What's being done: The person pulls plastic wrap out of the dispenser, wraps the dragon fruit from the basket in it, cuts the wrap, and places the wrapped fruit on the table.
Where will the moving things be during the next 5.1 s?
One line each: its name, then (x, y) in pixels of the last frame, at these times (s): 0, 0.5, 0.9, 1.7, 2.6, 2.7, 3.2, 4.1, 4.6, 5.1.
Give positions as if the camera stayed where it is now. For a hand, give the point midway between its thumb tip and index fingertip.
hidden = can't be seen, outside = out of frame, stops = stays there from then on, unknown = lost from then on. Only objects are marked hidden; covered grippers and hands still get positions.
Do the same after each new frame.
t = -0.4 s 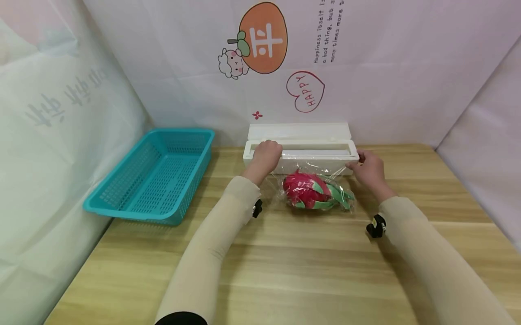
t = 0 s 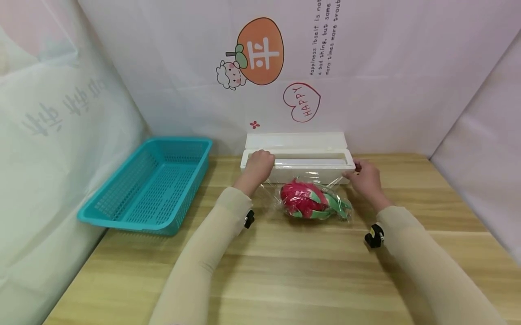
left hand: (274, 164) (269, 164) (259, 164) (245, 165) (252, 164) (255, 165) (262, 169) stops

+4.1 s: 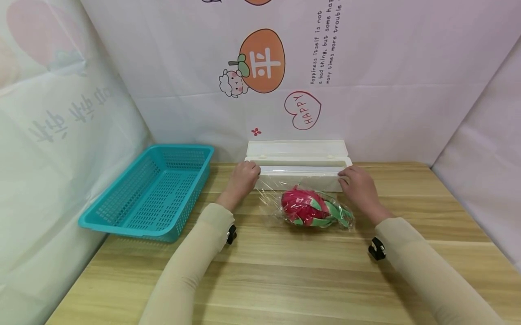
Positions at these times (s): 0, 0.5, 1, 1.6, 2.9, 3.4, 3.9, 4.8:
left hand: (262, 174) (261, 174) (260, 175) (258, 178) (259, 191) (263, 200) (268, 202) (294, 204)
right hand: (345, 178) (345, 179) (349, 179) (353, 183) (351, 205) (346, 209) (344, 210) (331, 210)

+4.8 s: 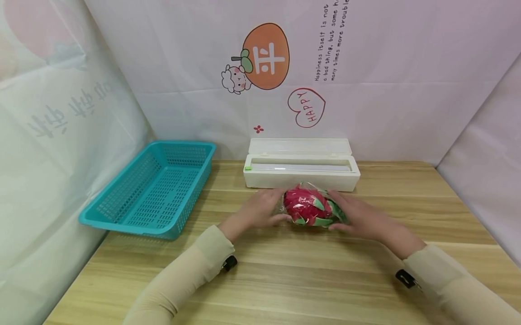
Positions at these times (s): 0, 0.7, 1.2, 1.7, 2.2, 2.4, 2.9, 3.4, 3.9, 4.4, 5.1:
pink and green dragon fruit: (312, 207) (311, 208) (309, 214) (306, 220) stops
clear plastic wrap sheet: (310, 207) (309, 207) (306, 214) (303, 220) stops
left hand: (296, 203) (295, 200) (290, 204) (278, 211) (278, 209) (282, 206) (285, 204) (287, 213) (284, 211) (282, 212) (274, 204)
right hand: (334, 210) (332, 208) (328, 213) stops

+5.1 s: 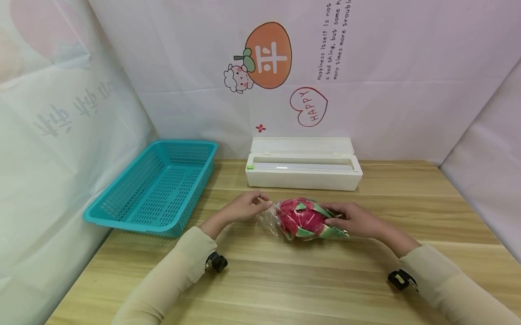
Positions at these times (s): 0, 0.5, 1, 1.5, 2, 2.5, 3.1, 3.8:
left hand: (276, 203) (278, 202) (280, 207) (282, 215) stops

